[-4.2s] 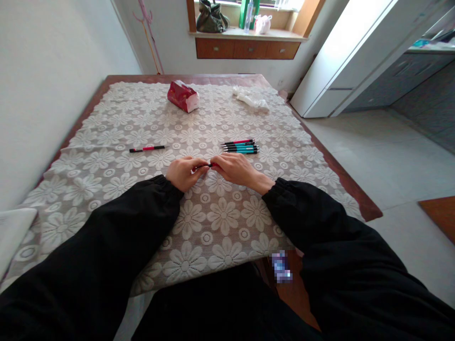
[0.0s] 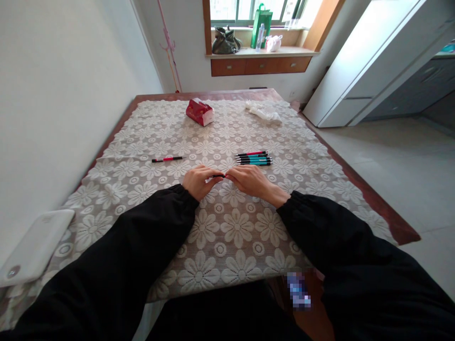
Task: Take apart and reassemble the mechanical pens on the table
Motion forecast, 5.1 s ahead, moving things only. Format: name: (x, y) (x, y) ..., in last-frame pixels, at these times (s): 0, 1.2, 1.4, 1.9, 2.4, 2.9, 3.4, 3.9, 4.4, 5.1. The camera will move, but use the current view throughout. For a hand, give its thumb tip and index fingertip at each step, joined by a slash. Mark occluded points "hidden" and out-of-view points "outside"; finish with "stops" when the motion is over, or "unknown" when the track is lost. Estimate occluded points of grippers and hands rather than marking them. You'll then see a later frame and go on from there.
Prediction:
red and black pen: (223, 176) (227, 172) (228, 173) (253, 164) stops
red and black pen: (167, 159) (167, 159) (167, 159) (167, 159) (178, 158) (219, 166) (228, 177) stops
left hand: (222, 178)/(223, 175) (217, 171)/(217, 179) (220, 174)/(218, 176) (196, 164)/(200, 161) (182, 161)/(182, 156) (210, 155)/(211, 147) (224, 178)/(222, 176) (224, 182)/(221, 180) (222, 179)/(219, 186) (224, 180)/(221, 179)
right hand: (227, 177)/(228, 178) (229, 174)/(231, 175) (231, 172)/(233, 176) (255, 165)/(255, 165) (252, 166)/(253, 165) (233, 173)/(229, 160) (229, 179)/(229, 179) (230, 182)/(230, 184) (231, 183)/(231, 182) (228, 181)/(226, 180)

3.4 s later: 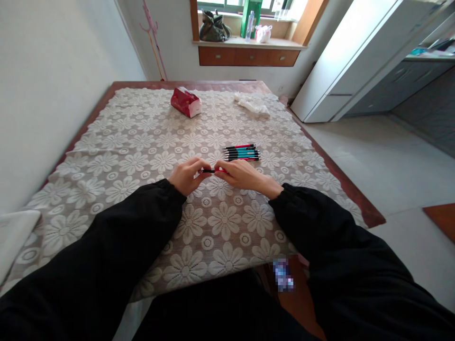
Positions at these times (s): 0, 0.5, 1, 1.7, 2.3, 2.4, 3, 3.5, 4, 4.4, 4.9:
left hand: (211, 172)/(209, 171) (212, 176)/(209, 175) (209, 173)/(206, 180) (211, 174)/(208, 173) stops

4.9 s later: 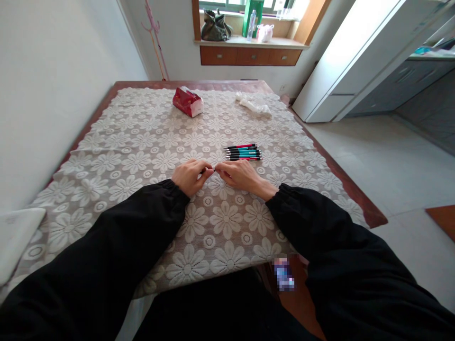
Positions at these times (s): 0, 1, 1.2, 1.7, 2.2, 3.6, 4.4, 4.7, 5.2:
red and black pen: (215, 170) (223, 167) (225, 167) (221, 167) (223, 168) hidden hidden hidden hidden
left hand: (210, 170)/(210, 171) (206, 172)/(207, 168) (206, 172)/(207, 167) (201, 167)/(204, 165) (207, 171)/(209, 170) (208, 172)/(210, 172) (201, 172)/(209, 170) stops
right hand: (220, 171)/(218, 174) (223, 168)/(224, 171) (226, 166)/(226, 169) (219, 174)/(217, 175) (217, 175)/(224, 171) (221, 175)/(218, 175) (225, 168)/(219, 169) stops

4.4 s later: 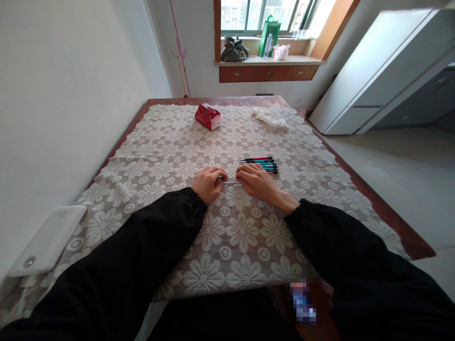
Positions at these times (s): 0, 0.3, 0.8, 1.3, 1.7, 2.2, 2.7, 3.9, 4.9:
right hand: (242, 178)/(236, 180) (237, 185)/(235, 184) (238, 180)/(237, 182) (238, 181)/(238, 182) (239, 181)/(236, 183) (247, 179)/(248, 181) (251, 177)/(252, 179) (240, 179)/(241, 180) (240, 176)/(239, 178)

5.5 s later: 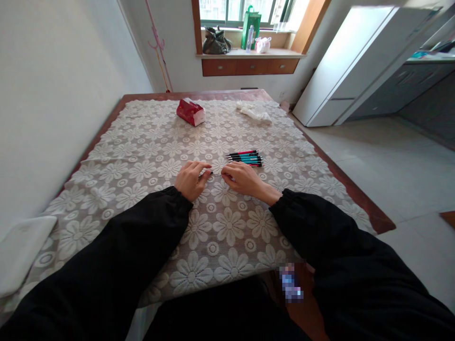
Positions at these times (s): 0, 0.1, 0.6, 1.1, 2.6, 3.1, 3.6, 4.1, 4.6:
left hand: (209, 172)/(212, 169) (210, 176)/(212, 170) (212, 177)/(218, 175) (210, 177)/(216, 175) (216, 181)/(219, 179) (212, 178)/(220, 175) (204, 174)/(210, 171) stops
right hand: (223, 175)/(224, 179) (225, 175)/(226, 179) (224, 176)/(224, 179) (225, 174)/(226, 178) (221, 178)/(223, 181) (222, 174)/(225, 178) (219, 182)/(221, 171) (223, 190)/(223, 188) (227, 177)/(225, 179)

